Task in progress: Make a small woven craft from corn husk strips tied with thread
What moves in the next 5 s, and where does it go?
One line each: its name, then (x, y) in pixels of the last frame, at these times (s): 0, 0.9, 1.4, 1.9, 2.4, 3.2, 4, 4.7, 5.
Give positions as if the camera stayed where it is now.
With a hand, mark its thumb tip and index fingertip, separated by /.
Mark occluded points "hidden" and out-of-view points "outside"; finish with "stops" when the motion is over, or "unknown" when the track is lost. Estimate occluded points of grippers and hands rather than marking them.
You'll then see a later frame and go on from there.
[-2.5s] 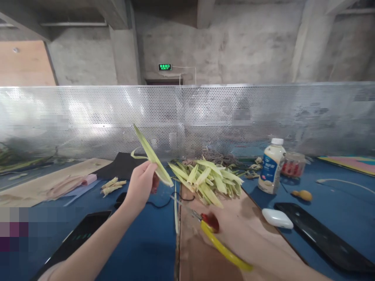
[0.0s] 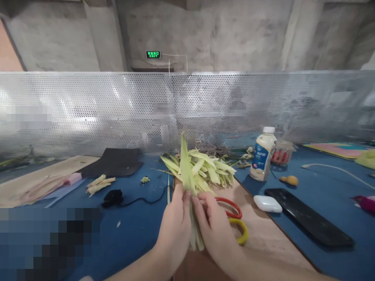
pale green corn husk strips: (189, 191) (189, 194) (187, 193) (186, 192) (195, 201) (191, 214) (196, 206) (192, 205) (191, 204)
left hand: (189, 192)/(192, 186) (188, 191)/(191, 195) (187, 190)/(190, 194) (185, 189)/(188, 195) (195, 198)/(201, 197) (184, 185)/(189, 182) (194, 195)/(194, 202) (189, 193)/(194, 195) (190, 193)/(193, 198)
right hand: (195, 199)/(193, 206) (195, 201)/(195, 211) (193, 200)/(193, 209) (196, 198)/(197, 207) (199, 203)/(204, 214) (197, 213)/(197, 225) (199, 203)/(202, 215) (194, 208)/(190, 206) (192, 210)/(187, 206)

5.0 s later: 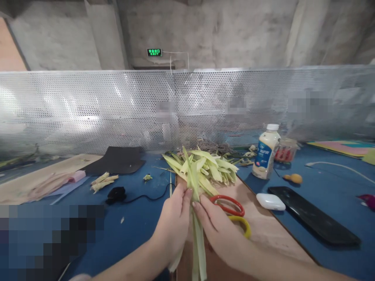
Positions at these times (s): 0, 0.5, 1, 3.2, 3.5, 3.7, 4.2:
pale green corn husk strips: (194, 201) (194, 200) (197, 202) (235, 191) (224, 196) (204, 202) (199, 206)
left hand: (192, 190)/(196, 195) (192, 192)/(195, 200) (195, 193)/(199, 188) (161, 167)/(161, 176) (168, 172)/(170, 179) (175, 174)/(189, 191) (202, 195)/(195, 205)
right hand: (195, 207)/(189, 203) (198, 201)/(194, 205) (201, 197)/(199, 205) unknown

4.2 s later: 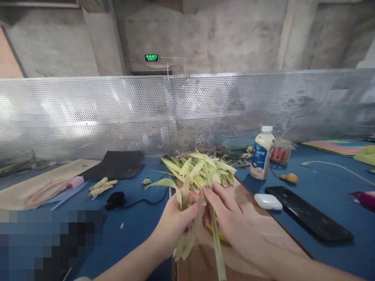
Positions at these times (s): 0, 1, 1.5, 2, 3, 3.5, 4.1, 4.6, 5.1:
pale green corn husk strips: (198, 208) (198, 205) (202, 211) (202, 213) (185, 205) (185, 203) (192, 205) (195, 206) (200, 208)
left hand: (200, 196)/(194, 207) (207, 195)/(210, 184) (212, 207)/(214, 187) (216, 214)/(224, 198) (195, 197)/(196, 203) (200, 202)/(196, 206) (182, 185)/(186, 188) (184, 185)/(183, 181) (172, 187)/(170, 186)

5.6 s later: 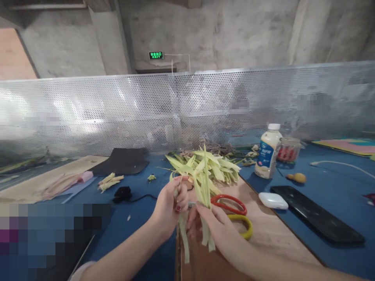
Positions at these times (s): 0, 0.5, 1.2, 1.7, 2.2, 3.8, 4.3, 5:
pale green corn husk strips: (204, 203) (218, 198) (209, 205) (203, 210) (197, 215) (203, 201) (205, 196) (207, 193)
left hand: (182, 179)/(187, 181) (182, 177)/(198, 191) (183, 187)/(195, 192) (187, 185)/(201, 190) (178, 173)/(192, 179) (212, 175)/(212, 162) (208, 160)/(226, 164) (228, 168)/(242, 166)
right hand: (195, 201)/(191, 226) (207, 194)/(202, 223) (203, 198)/(200, 216) (197, 210)/(193, 224) (196, 227)/(197, 239) unknown

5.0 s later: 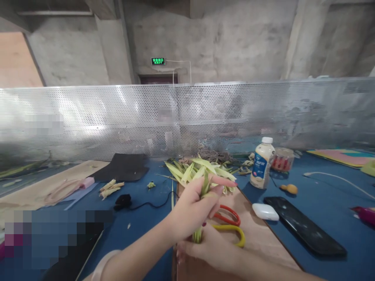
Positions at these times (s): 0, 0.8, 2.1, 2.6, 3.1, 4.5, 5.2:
pale green corn husk strips: (201, 207) (189, 213) (172, 208) (174, 202) (186, 208) (186, 208) (204, 199)
left hand: (219, 187)/(232, 185) (203, 183)/(215, 184) (189, 164)/(202, 161) (186, 158)/(203, 175) (194, 168)/(206, 185) (200, 170)/(207, 189) (208, 177)/(212, 176)
right hand: (179, 247)/(180, 254) (179, 259)/(176, 246) unknown

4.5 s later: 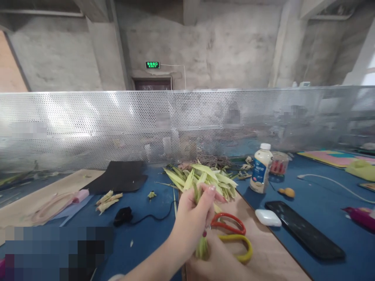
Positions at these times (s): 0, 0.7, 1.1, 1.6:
pale green corn husk strips: (201, 226) (214, 212) (218, 214) (205, 215)
left hand: (212, 185)/(220, 204) (218, 190)/(220, 187) (223, 200)/(226, 191) (208, 186)/(210, 191)

